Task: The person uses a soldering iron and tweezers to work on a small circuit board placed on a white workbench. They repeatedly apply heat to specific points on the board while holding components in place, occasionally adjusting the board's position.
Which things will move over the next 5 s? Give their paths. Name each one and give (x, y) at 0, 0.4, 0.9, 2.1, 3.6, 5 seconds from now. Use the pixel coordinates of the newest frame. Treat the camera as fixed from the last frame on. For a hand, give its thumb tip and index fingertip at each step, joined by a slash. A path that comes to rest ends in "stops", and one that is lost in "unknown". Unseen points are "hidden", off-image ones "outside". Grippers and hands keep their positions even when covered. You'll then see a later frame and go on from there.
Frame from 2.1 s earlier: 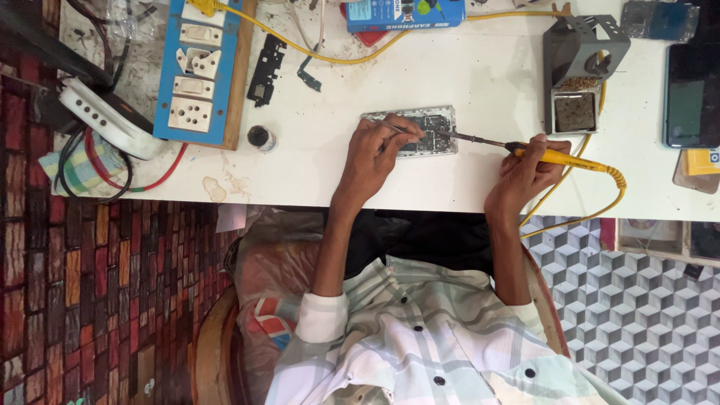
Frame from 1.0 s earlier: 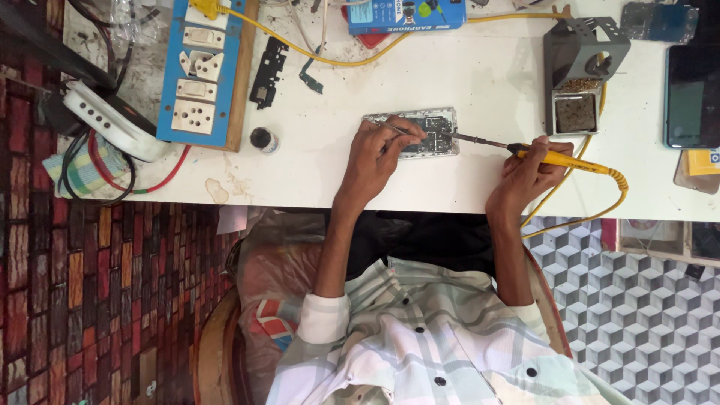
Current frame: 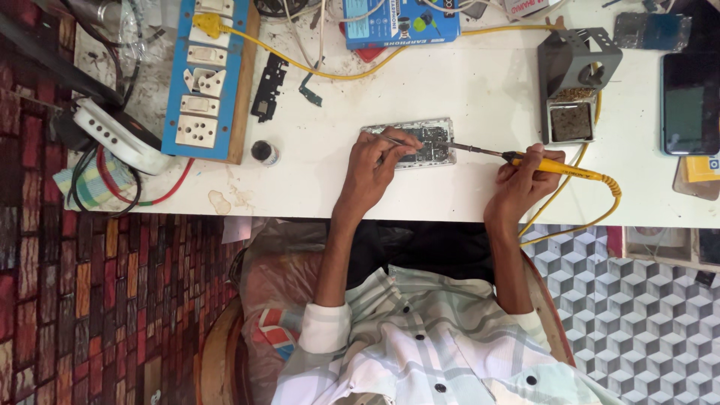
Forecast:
yellow soldering iron: (525, 161) (522, 161) (527, 164) (526, 163) (514, 101) (489, 90)
metal tweezers: (393, 139) (392, 139) (393, 141) (391, 137) (531, 88) (485, 81)
left hand: (407, 146)/(408, 154) (407, 146)/(405, 155) (409, 147)/(409, 154) (403, 142)/(408, 144) (542, 109)/(522, 100) (511, 100)/(486, 100)
right hand: (541, 145)/(531, 160) (537, 145)/(530, 158) (543, 147)/(535, 162) (540, 146)/(531, 159) (465, 164)/(501, 128) (665, 111)/outside

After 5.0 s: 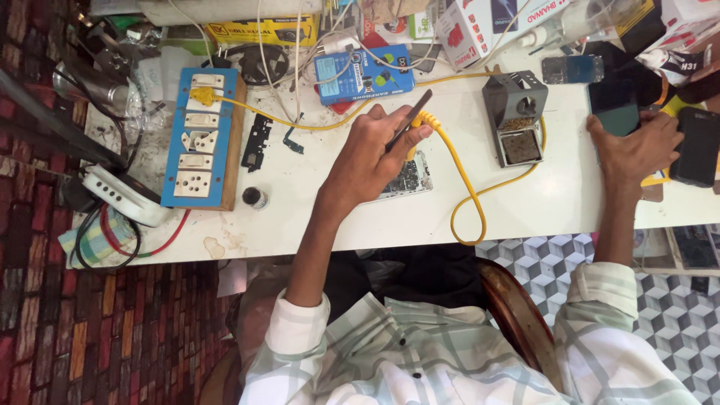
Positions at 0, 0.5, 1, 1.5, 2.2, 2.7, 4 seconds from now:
yellow soldering iron: (414, 126) (410, 126) (404, 126) (401, 134) (395, 131) (399, 134) (402, 130)
metal tweezers: (409, 119) (404, 121) (394, 123) (391, 131) (383, 130) (387, 132) (396, 127)
blue-edged smartphone: (615, 116) (619, 111) (622, 111) (622, 107) (662, 106) (658, 109) (608, 113)
left hand: (430, 131)/(416, 135) (423, 131)/(413, 129) (414, 131)/(406, 121) (411, 138)/(405, 129) (403, 139)/(397, 128) (405, 139)/(399, 130) (416, 135)/(406, 138)
right hand: (598, 130)/(644, 121) (598, 128)/(646, 120) (602, 129)/(648, 120) (607, 132)/(656, 121) (633, 125)/(681, 122) (635, 121)/(682, 119) (583, 129)/(635, 103)

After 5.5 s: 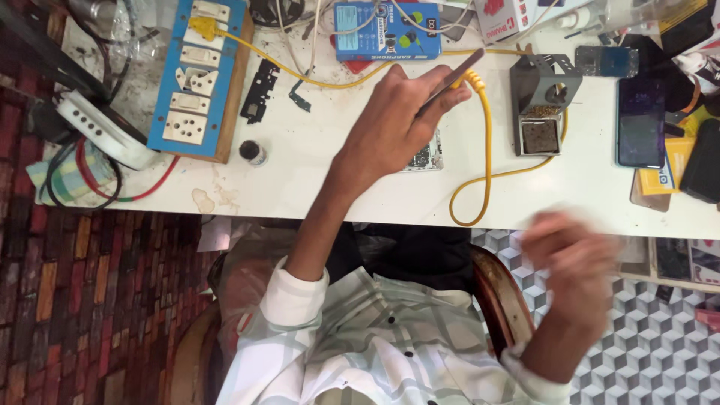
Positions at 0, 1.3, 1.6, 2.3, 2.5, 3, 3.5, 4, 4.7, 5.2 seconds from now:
yellow soldering iron: (452, 87) (490, 150) (501, 154) (504, 167) (500, 167) (503, 167) (503, 163) stops
metal tweezers: (452, 78) (352, 110) (369, 115) (381, 106) (389, 113) (375, 112) (377, 115) (383, 121) (381, 128) (384, 130)
left hand: (465, 94)/(453, 93) (349, 98)/(370, 104) (366, 97)/(387, 108) (386, 97)/(405, 107) (394, 106)/(409, 115) (378, 109)/(393, 114) (380, 112)/(399, 115) (394, 122)/(405, 120) (386, 128)/(396, 128) (391, 135)/(396, 140)
right hand: (507, 247)/(512, 210) (504, 142)/(497, 142) (518, 144)/(508, 146) (527, 161)/(515, 165) (521, 160)/(511, 164) (523, 160)/(512, 164) (520, 155)/(512, 159) (516, 154)/(510, 158) stops

